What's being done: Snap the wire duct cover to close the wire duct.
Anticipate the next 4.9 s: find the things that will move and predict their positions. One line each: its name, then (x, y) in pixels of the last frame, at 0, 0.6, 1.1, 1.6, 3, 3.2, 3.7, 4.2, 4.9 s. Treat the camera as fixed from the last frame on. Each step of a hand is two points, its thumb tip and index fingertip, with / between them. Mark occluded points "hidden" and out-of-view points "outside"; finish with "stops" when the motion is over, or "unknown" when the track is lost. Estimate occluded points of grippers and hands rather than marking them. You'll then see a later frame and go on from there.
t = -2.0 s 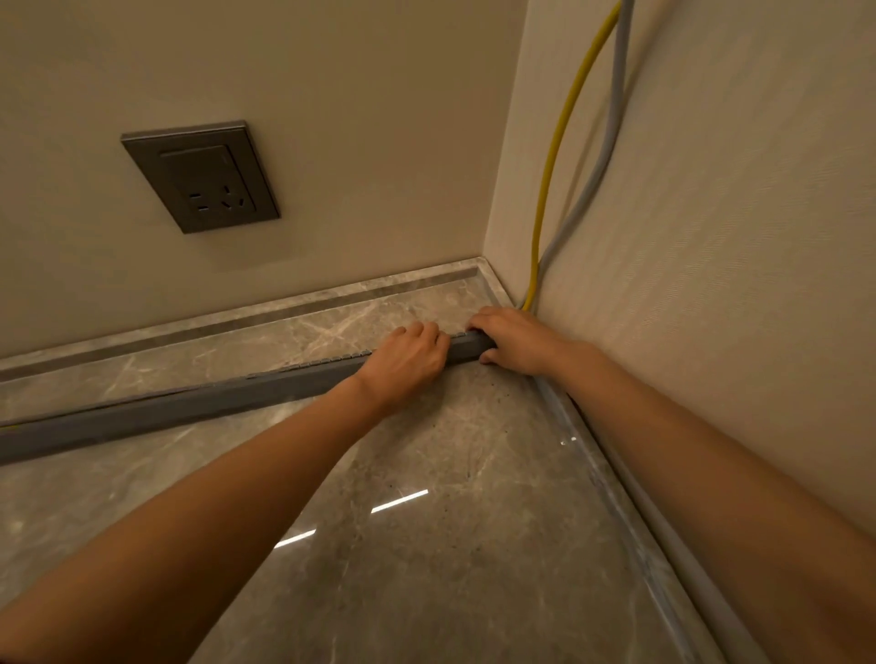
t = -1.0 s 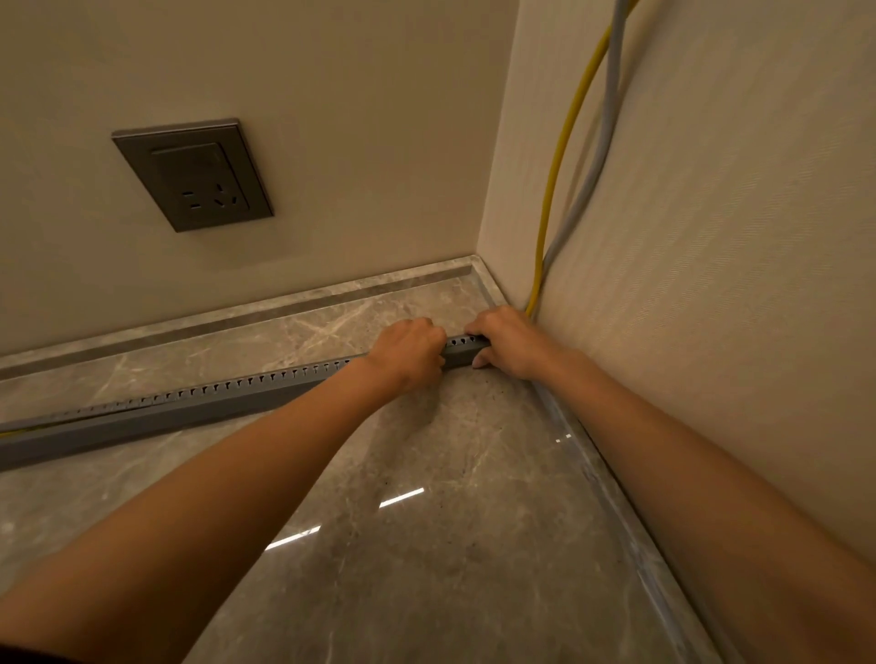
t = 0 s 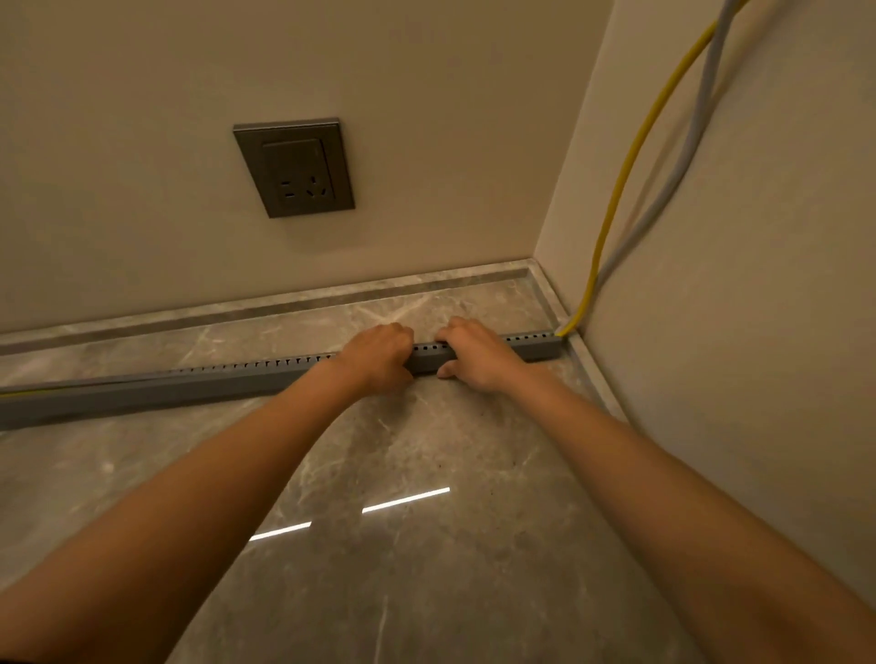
long gray slotted wire duct with cover: (219, 383) (207, 383) (188, 382) (179, 386) (113, 395) (92, 395) (82, 398) (127, 392) (121, 394)
left hand: (410, 365)/(405, 344) (403, 363)/(397, 345) (368, 363)/(361, 342) (360, 365)/(361, 348) (286, 383)/(281, 358) (260, 378)/(260, 359) (233, 381)/(227, 365) (142, 401)/(142, 375) (131, 396)/(142, 375)
right hand: (437, 367)/(438, 342) (436, 368)/(439, 346) (382, 370)/(391, 345) (381, 372)/(392, 357) (299, 382)/(312, 360) (284, 377)/(302, 362) (263, 382)/(275, 368) (184, 392)/(205, 368) (148, 397)/(172, 382)

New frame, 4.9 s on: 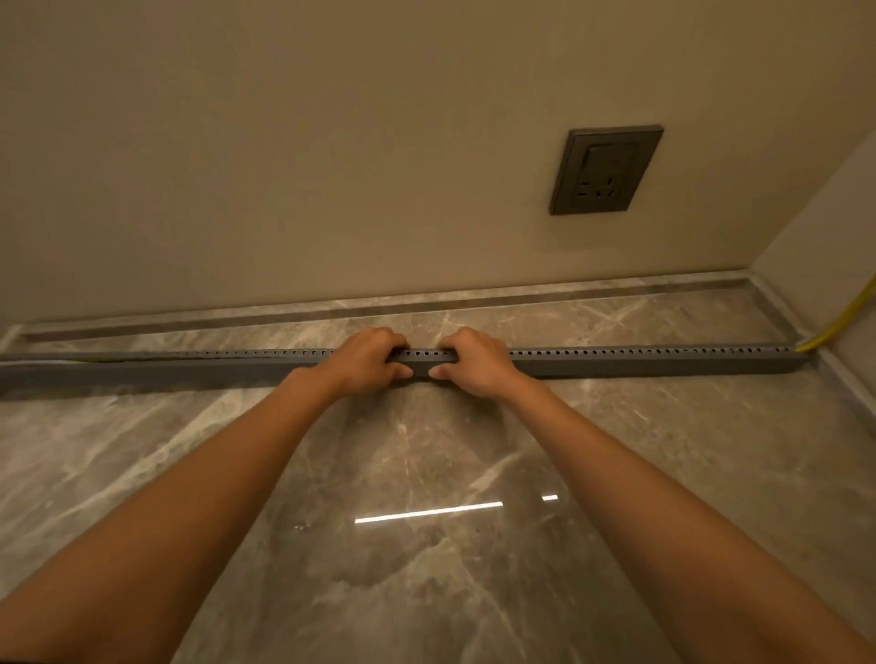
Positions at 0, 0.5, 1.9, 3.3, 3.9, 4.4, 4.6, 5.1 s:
long gray slotted wire duct with cover: (397, 364) (386, 365) (321, 365) (361, 367) (345, 371) (344, 366) (342, 366) (320, 378)
left hand: (408, 367)/(406, 350) (390, 365)/(383, 348) (298, 376)/(295, 354) (233, 368)/(234, 357) (220, 323)/(222, 347) (230, 317)/(233, 340) (220, 330)/(178, 368) (145, 382)/(141, 360)
right hand: (427, 369)/(435, 358) (418, 367)/(420, 344) (327, 369)/(344, 351) (268, 362)/(287, 353) (268, 320)/(282, 357) (259, 316)/(291, 357) (242, 362)/(280, 371) (229, 387)/(251, 368)

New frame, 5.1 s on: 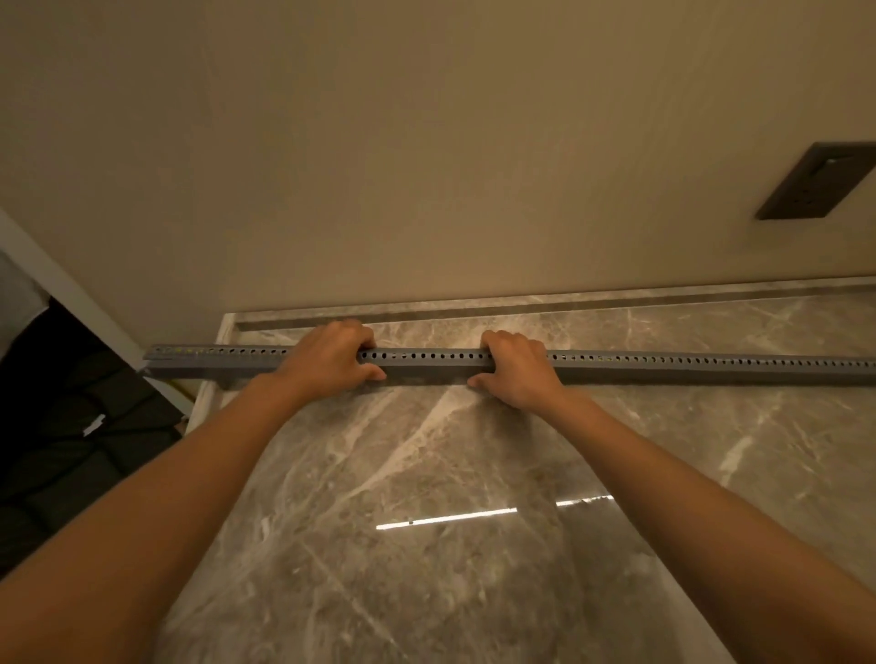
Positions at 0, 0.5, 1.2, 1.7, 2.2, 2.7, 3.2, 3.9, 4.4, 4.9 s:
long gray slotted wire duct with cover: (568, 367) (514, 366) (479, 367) (435, 367) (435, 365) (525, 367) (549, 364) (625, 354) (617, 332) (618, 311)
left hand: (387, 370)/(371, 349) (306, 366)/(307, 343) (272, 365)/(277, 341) (185, 370)/(186, 345) (184, 367)/(184, 347) (375, 361)/(383, 339) (588, 365)/(604, 344) (737, 353)/(723, 339) (714, 326)/(708, 311) (688, 346)/(703, 323)
right hand: (465, 376)/(482, 357) (349, 366)/(367, 355) (309, 369)/(328, 357) (234, 368)/(256, 350) (237, 367)/(256, 351) (409, 365)/(417, 343) (650, 373)/(652, 339) (819, 352)/(801, 351) (810, 327)/(792, 320) (804, 310)/(785, 298)

